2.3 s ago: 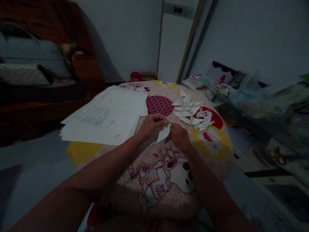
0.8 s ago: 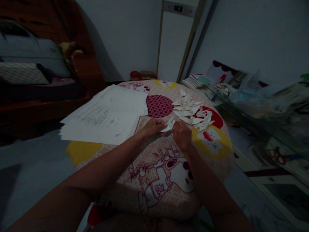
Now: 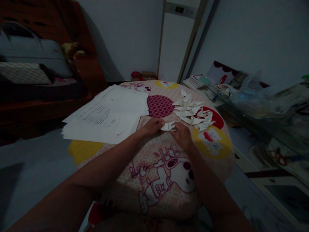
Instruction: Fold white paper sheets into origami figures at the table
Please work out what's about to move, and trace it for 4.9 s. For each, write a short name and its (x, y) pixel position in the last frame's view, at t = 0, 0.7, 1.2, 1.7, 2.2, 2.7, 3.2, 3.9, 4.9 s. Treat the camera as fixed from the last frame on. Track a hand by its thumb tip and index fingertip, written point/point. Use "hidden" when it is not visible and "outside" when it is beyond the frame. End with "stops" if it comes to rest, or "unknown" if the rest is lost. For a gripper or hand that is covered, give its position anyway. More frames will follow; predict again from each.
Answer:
left hand: (168, 124)/(163, 129) (162, 128)/(165, 124) (167, 131)/(170, 126) (166, 131)/(167, 125) (165, 131)/(166, 126) (165, 133)/(166, 128) (166, 134)/(169, 128) stops

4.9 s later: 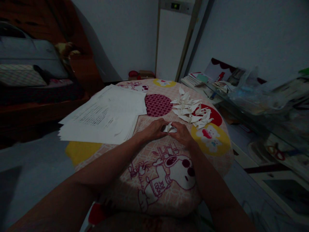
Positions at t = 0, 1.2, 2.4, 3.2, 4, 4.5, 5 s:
white origami crane: (169, 128) (168, 127) (166, 124) (168, 123) (166, 123) (169, 123) (169, 121)
left hand: (167, 132)/(169, 128) (165, 133)/(166, 129) (166, 131)/(163, 129) (164, 129)/(168, 127) (162, 127)/(162, 126) (167, 128)/(166, 126) (162, 125)/(169, 122)
right hand: (168, 133)/(165, 127) (168, 132)/(166, 126) (171, 125)/(167, 123) (172, 125)/(169, 123) (169, 126)/(166, 124) (172, 127)/(170, 129) (170, 126)/(171, 127)

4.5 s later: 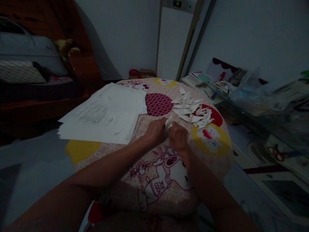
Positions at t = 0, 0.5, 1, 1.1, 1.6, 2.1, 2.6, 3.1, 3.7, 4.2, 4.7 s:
white origami crane: (169, 122) (169, 121) (170, 120) (171, 120) (170, 121) (170, 121) (170, 121) (165, 123) (165, 124) (163, 124) (166, 123)
left hand: (168, 128)/(167, 126) (163, 125)/(170, 121) (163, 126)/(169, 121) (164, 125)/(169, 121) (163, 126)/(168, 120) (164, 125)/(168, 121) (163, 125)/(167, 120) (153, 126)/(156, 117) (148, 117)/(153, 116) stops

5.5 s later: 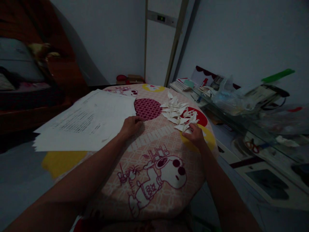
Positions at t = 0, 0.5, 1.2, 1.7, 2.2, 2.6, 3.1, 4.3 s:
left hand: (140, 123)/(143, 121) (140, 123)/(143, 121) (140, 123)/(143, 121) (140, 123)/(144, 122) (140, 124)/(144, 122) (141, 124)/(144, 123) (141, 126)/(142, 127) (126, 113)/(126, 114)
right hand: (182, 132)/(184, 126) (179, 134)/(182, 125) (185, 132)/(188, 122) (187, 135)/(187, 137) (183, 137)/(182, 139) (152, 142)/(154, 144) (153, 135)/(154, 138) (154, 133)/(153, 134)

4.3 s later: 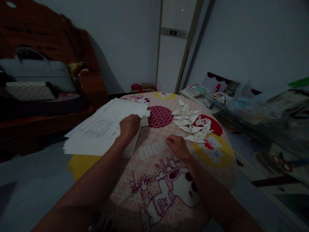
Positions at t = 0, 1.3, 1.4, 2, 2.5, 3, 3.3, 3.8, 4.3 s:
white square paper sheet: (135, 135) (168, 142) (169, 142) (168, 142) (168, 142) (171, 143) (173, 144) (175, 145) (176, 146)
left hand: (139, 120)/(139, 121) (160, 141)/(157, 143) (160, 140)/(157, 142) (159, 140)/(156, 141) (160, 139)/(156, 140) (163, 141)/(169, 139) (170, 145)/(173, 141) (170, 146)/(173, 141) (170, 148)/(173, 141)
right hand: (166, 141)/(165, 142) (177, 141)/(179, 144) (177, 140)/(179, 144) (177, 139)/(179, 142) (177, 139)/(180, 142) (177, 139)/(179, 141) (179, 142)/(180, 142) (191, 152)/(188, 148) (195, 154)/(190, 151)

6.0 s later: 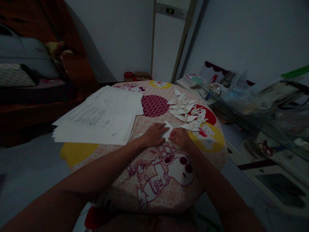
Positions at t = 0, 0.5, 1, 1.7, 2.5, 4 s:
white square paper sheet: (168, 133) (165, 132) (163, 131) (162, 131) (162, 136) (164, 146)
left hand: (164, 140)/(168, 129) (158, 139)/(167, 131) (147, 137)/(160, 131) unknown
right hand: (170, 139)/(171, 139) (170, 139)/(171, 139) (170, 139)/(171, 139) (167, 140)/(169, 139) (171, 133)/(172, 127) (177, 139)/(177, 138)

